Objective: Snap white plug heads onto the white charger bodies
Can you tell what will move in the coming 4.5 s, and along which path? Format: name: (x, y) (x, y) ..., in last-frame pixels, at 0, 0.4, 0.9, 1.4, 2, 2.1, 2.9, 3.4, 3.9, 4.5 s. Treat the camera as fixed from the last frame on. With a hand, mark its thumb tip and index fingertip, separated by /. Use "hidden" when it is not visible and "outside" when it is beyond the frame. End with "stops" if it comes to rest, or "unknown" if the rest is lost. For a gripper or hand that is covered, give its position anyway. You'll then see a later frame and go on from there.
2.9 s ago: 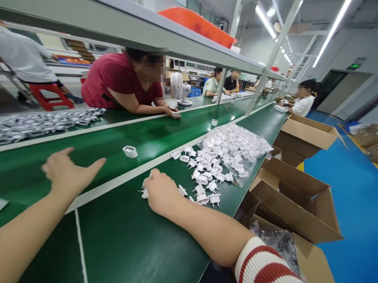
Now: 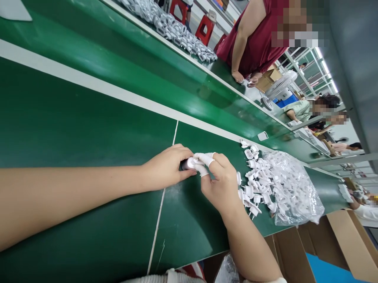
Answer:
white charger body: (186, 164) (186, 165) (198, 165) (186, 95) (187, 96) (187, 96) (187, 96) (187, 96) (187, 96) hidden
white plug head: (193, 163) (193, 164) (202, 162) (184, 88) (187, 86) (187, 86) (187, 86) (187, 86) hidden hidden
white charger body: (263, 136) (263, 136) (263, 136) (263, 136) (263, 136) (263, 136) (175, 152) (190, 167) stops
white plug head: hidden hidden hidden hidden (226, 155) (224, 157) (242, 153) (209, 159) (201, 165) (199, 165)
left hand: (198, 171)/(193, 167) (198, 171)/(192, 169) (200, 165)/(195, 153) (188, 96)/(169, 95) (241, 134)/(241, 118) (245, 138)/(245, 122) (207, 168)/(211, 153) (206, 175)/(200, 169) stops
right hand: (206, 165)/(195, 157) (205, 167)/(197, 159) (209, 159)/(219, 139) (226, 153)/(232, 149) (224, 166)/(224, 157) (223, 167)/(222, 159) (244, 154)/(238, 147) (212, 162)/(213, 154) (208, 166)/(205, 160) (207, 165)/(203, 160)

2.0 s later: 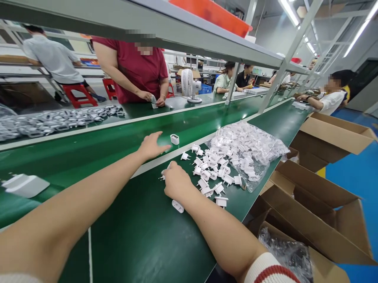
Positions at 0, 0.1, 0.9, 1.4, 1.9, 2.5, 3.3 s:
white charger body: (175, 139) (175, 139) (104, 225) (122, 221) (118, 226) (122, 225) (130, 220)
white plug head: (164, 175) (162, 180) (139, 178) (110, 214) (105, 228) (103, 229) (102, 229)
left hand: (170, 145)/(162, 132) (179, 143)/(171, 131) (130, 216)/(132, 195) (132, 224)/(132, 220) (129, 223)/(130, 220) (130, 223)/(131, 220) (134, 222)/(131, 218)
right hand: (169, 186)/(165, 179) (167, 189)/(163, 182) (132, 182)/(136, 175) (118, 212)/(109, 206) (119, 218)/(102, 221) (115, 219)/(100, 223) (112, 218)/(103, 220)

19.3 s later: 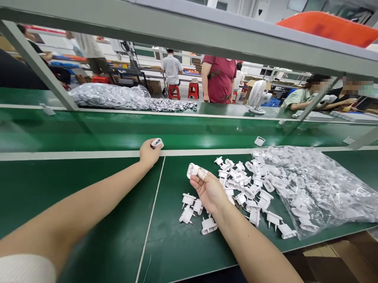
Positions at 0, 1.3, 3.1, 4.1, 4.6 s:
white charger body: (157, 144) (140, 194) (117, 137) stops
white plug head: hidden (137, 191) (141, 131) stops
white charger body: (259, 141) (259, 141) (259, 141) (164, 186) (181, 198)
white plug head: hidden hidden (185, 196) (194, 175) (174, 179)
left hand: (161, 145)/(158, 141) (170, 198)/(174, 194) unknown

